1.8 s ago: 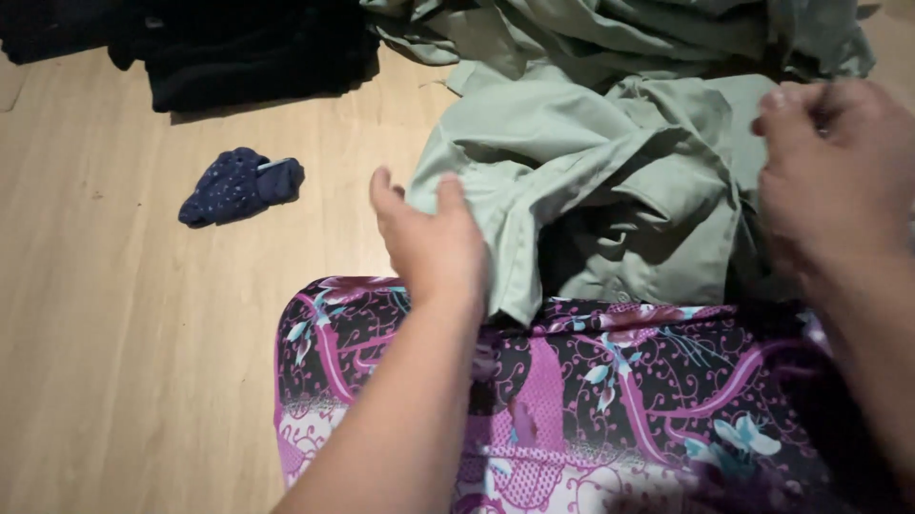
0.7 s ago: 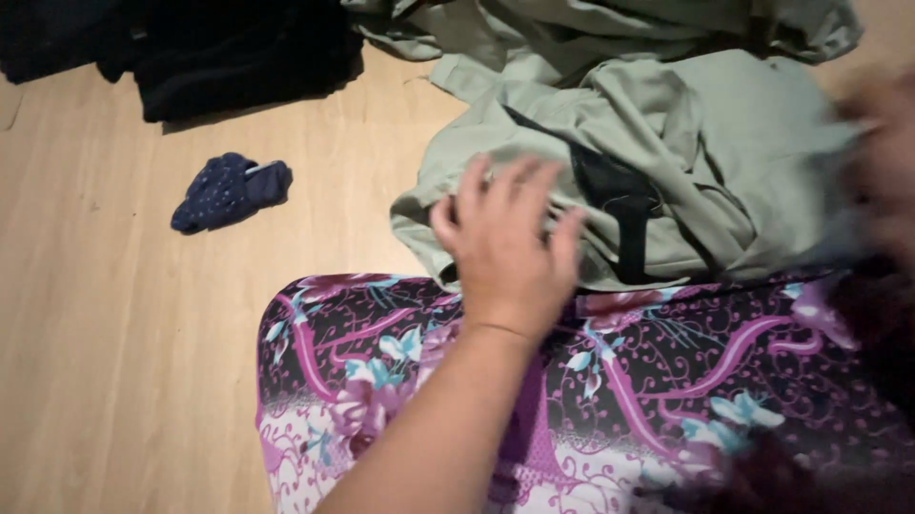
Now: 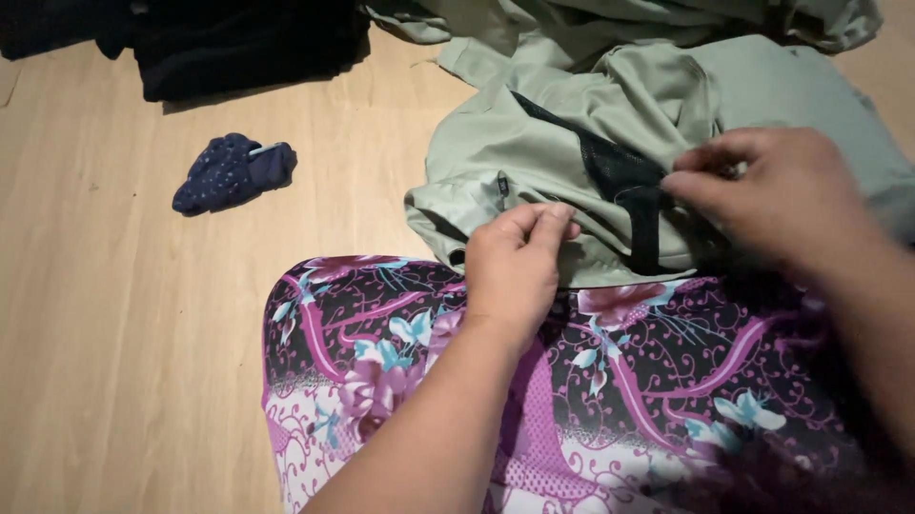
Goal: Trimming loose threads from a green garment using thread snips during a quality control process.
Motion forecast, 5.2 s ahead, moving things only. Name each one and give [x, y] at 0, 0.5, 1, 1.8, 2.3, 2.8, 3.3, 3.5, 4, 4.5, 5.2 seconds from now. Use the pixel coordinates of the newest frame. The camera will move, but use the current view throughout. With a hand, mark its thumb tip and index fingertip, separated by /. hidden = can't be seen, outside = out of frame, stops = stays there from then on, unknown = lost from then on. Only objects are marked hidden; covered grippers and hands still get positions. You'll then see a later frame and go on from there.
green garment with black mesh lining: [643, 164] [644, 163] [653, 164] [664, 169] [691, 165] [691, 165] [672, 162] [675, 163] [589, 175] [563, 177] [553, 182]
black thread snips: hidden [809, 116] [805, 122] [798, 132] [646, 218] [693, 229] [665, 248] [655, 254] [633, 269] [761, 166] [715, 169]
left hand: [561, 208]/[574, 218] [538, 201]/[548, 204] [578, 227]/[581, 229] [581, 229]/[584, 229] [597, 259]/[593, 271] [662, 270]/[645, 279] [656, 184]/[663, 192] [679, 153]/[681, 156] [670, 118]/[677, 123] [652, 217]/[660, 214] [654, 257]/[659, 255]
right hand: [668, 184]/[680, 173] [737, 121]/[745, 150] [669, 201]/[680, 198] [729, 158]/[737, 175] [595, 272]/[608, 261] [655, 259]/[669, 279] [752, 193]/[816, 159] [679, 232]/[668, 212] [592, 279]/[592, 263] [711, 167]/[721, 157] [679, 167]/[715, 152]

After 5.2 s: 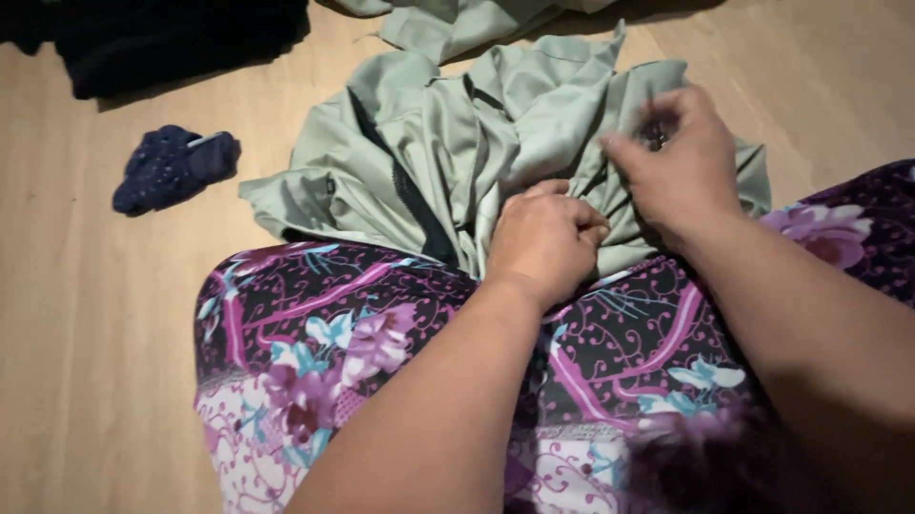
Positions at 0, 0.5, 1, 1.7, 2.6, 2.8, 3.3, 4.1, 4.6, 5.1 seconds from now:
green garment with black mesh lining: [493, 157] [489, 153] [488, 157] [492, 156] [492, 156] [492, 156] [492, 156] [470, 156] [504, 146] [459, 152]
black thread snips: [655, 131] [808, 65] [599, 156] [606, 167] [230, 299] [65, 330] [121, 294] [704, 122] [511, 189] [676, 97]
single thread strand: hidden hidden hidden hidden hidden [263, 333] [173, 463] stops
left hand: [597, 229]/[604, 226] [544, 184]/[551, 186] [565, 197]/[562, 174] [556, 197]/[546, 200] [122, 316]/[149, 332] [47, 415]/outside [74, 328]/[73, 320] [587, 240]/[556, 215] [480, 132]/[527, 155] [427, 144]/[457, 143]
right hand: [619, 132]/[654, 114] [730, 77]/[759, 75] [564, 176]/[571, 168] [562, 195]/[566, 184] [189, 346]/[181, 312] [53, 371]/[35, 340] [57, 336]/[91, 335] [643, 151]/[678, 121] [505, 213]/[487, 205] [638, 116]/[641, 92]

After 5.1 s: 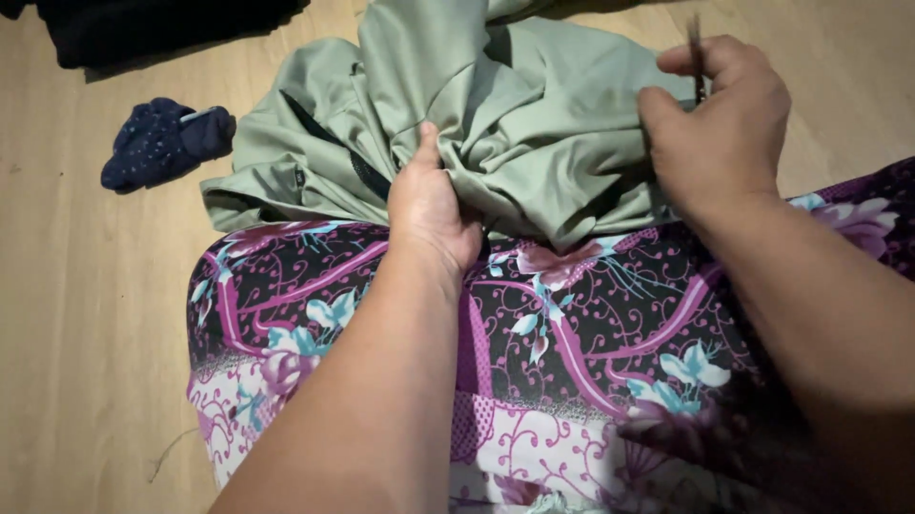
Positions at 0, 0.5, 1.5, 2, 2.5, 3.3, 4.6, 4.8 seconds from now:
green garment with black mesh lining: [465, 128] [459, 131] [459, 118] [431, 122] [424, 128] [437, 131] [442, 139] [442, 142]
black thread snips: [698, 69] [726, 35] [600, 118] [635, 91] [675, 58] [667, 138] [661, 66] [660, 55]
left hand: [433, 117]/[464, 118] [436, 121]/[456, 108] [512, 118]/[474, 127] [502, 116]/[528, 146] [522, 151]/[525, 154] [423, 137]/[447, 129] [358, 132]/[403, 108] [359, 131]/[398, 111]
right hand: [656, 89]/[660, 63] [651, 65]/[668, 51] [554, 137]/[550, 124] [550, 162]/[544, 137] [601, 68]/[625, 24] [665, 58]/[653, 113] [555, 143]/[544, 97] [595, 90]/[602, 77]

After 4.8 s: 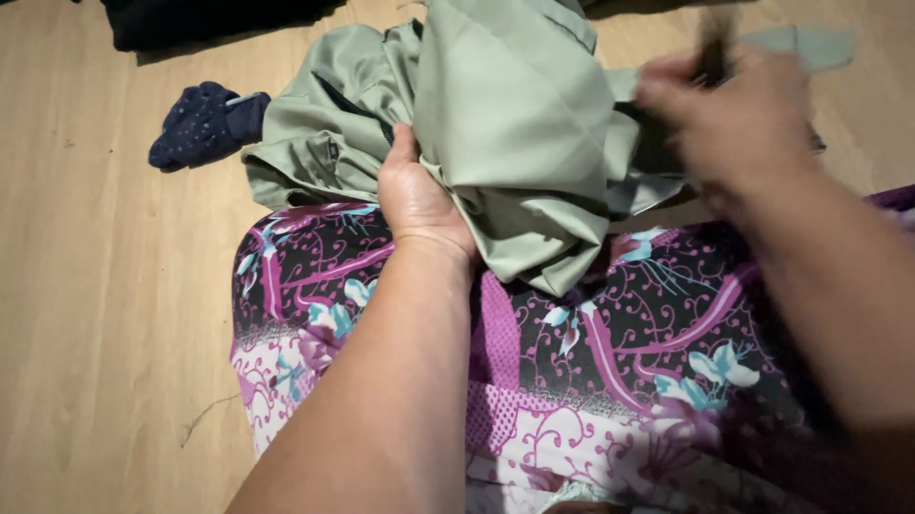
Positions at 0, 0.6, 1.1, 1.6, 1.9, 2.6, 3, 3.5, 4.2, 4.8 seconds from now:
green garment with black mesh lining: [479, 136] [487, 132] [483, 131] [478, 109] [465, 116] [464, 114] [473, 113] [468, 117] [468, 112] [501, 115]
black thread snips: [712, 54] [817, 46] [616, 132] [709, 84] [706, 50] [685, 38] [742, 28] [721, 43] [731, 40] [788, 62]
clump of green threads: hidden hidden hidden hidden [521, 135] [584, 78] [650, 71] [637, 72] [662, 68] hidden
left hand: [404, 120]/[442, 102] [458, 121]/[401, 127] [433, 113]/[418, 70] [472, 135]/[479, 117] [438, 105]/[464, 112] [437, 107]/[468, 100] [415, 115]/[450, 103] [424, 111]/[466, 93] [385, 115]/[433, 83] [613, 173]/[502, 51]
right hand: [642, 88]/[650, 75] [734, 85]/[749, 70] [571, 152]/[572, 117] [645, 44]/[668, 49] [607, 70]/[632, 39] [603, 40]/[617, 55] [652, 41]/[658, 43] [640, 35]/[648, 36] [665, 24]/[679, 33] [717, 55]/[730, 66]

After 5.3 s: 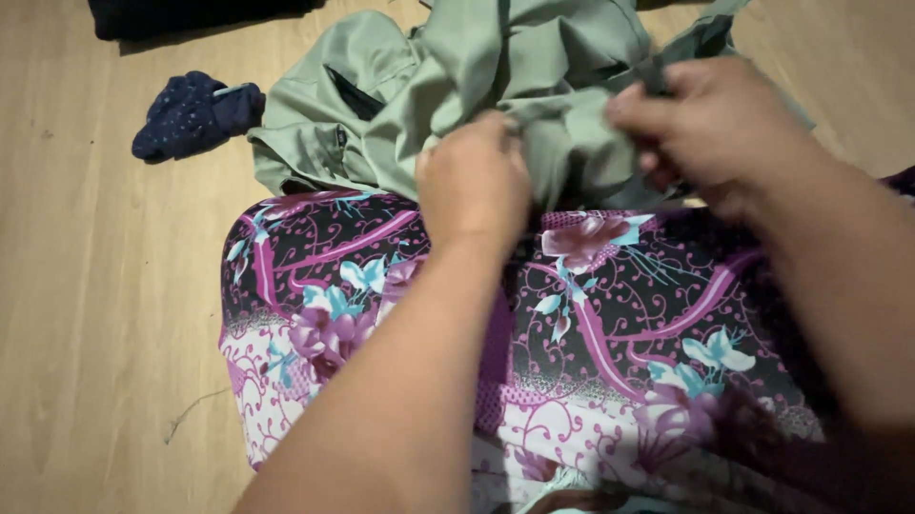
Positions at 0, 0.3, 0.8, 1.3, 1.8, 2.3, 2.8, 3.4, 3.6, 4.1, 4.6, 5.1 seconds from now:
green garment with black mesh lining: [493, 100] [495, 103] [518, 103] [499, 112] [506, 108] [517, 107] [479, 113] [482, 114] [479, 120] [476, 112] [482, 114] [460, 95]
black thread snips: [656, 83] [823, 44] [682, 110] [739, 96] [768, 92] [711, 162] [685, 121] [696, 116] [668, 138] [739, 107] [767, 103] [483, 126]
left hand: [509, 142]/[511, 147] [398, 114]/[416, 134] [576, 164]/[569, 62] [514, 197]/[535, 172] [496, 146]/[497, 145] [467, 136]/[467, 142] [590, 205]/[601, 180] [561, 207]/[577, 208] [560, 208]/[578, 209] [569, 209]/[574, 210] [563, 200]/[575, 204] [397, 189]/[403, 175]
right hand: [605, 109]/[622, 115] [764, 26]/[778, 40] [651, 132]/[654, 131] [693, 122]/[716, 114] [703, 110]/[718, 106] [701, 182]/[727, 186] [642, 163]/[669, 164] [648, 149]/[681, 155] [640, 158]/[663, 174] [686, 136]/[695, 141] [711, 144]/[733, 153] [445, 187]/[451, 176]

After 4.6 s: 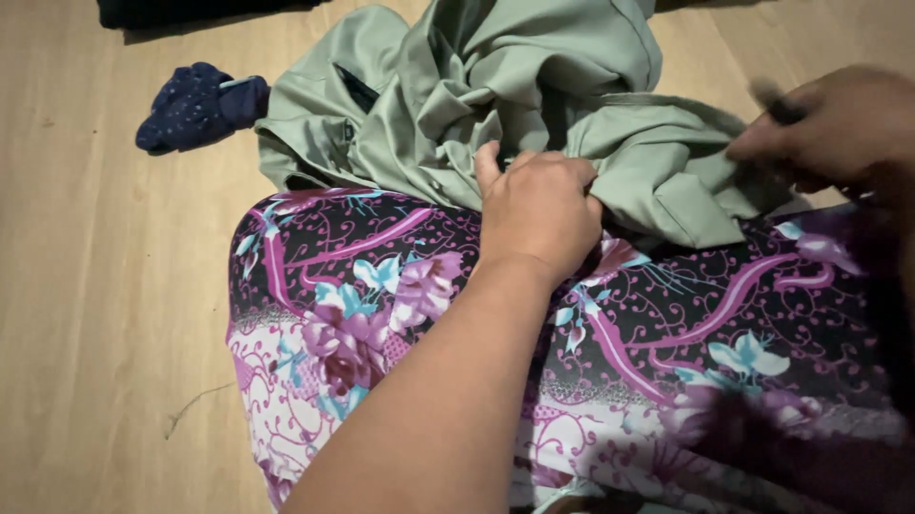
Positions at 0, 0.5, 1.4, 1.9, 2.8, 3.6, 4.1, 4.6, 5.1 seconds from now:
green garment with black mesh lining: [493, 114] [472, 95] [472, 95] [472, 95] [521, 107] [526, 107] [534, 103] [564, 99] [532, 91]
black thread snips: [783, 111] [505, 127] outside [121, 239] [701, 79] [690, 74] [768, 76] [830, 78] [752, 31]
left hand: [578, 203]/[589, 207] [413, 188]/[418, 174] [67, 413]/outside [130, 293]/[49, 288] [501, 75]/[463, 39] [386, 84]/[393, 75] [465, 141]/[472, 142] [363, 76]/[326, 102] [634, 196]/[609, 129]
right hand: [725, 150]/[747, 161] [463, 187]/[469, 176] [54, 407]/outside [115, 277]/[126, 257] [667, 115]/[657, 101] [625, 94]/[628, 90] [716, 90]/[722, 81] [799, 64]/[808, 31] [697, 75]/[697, 69]

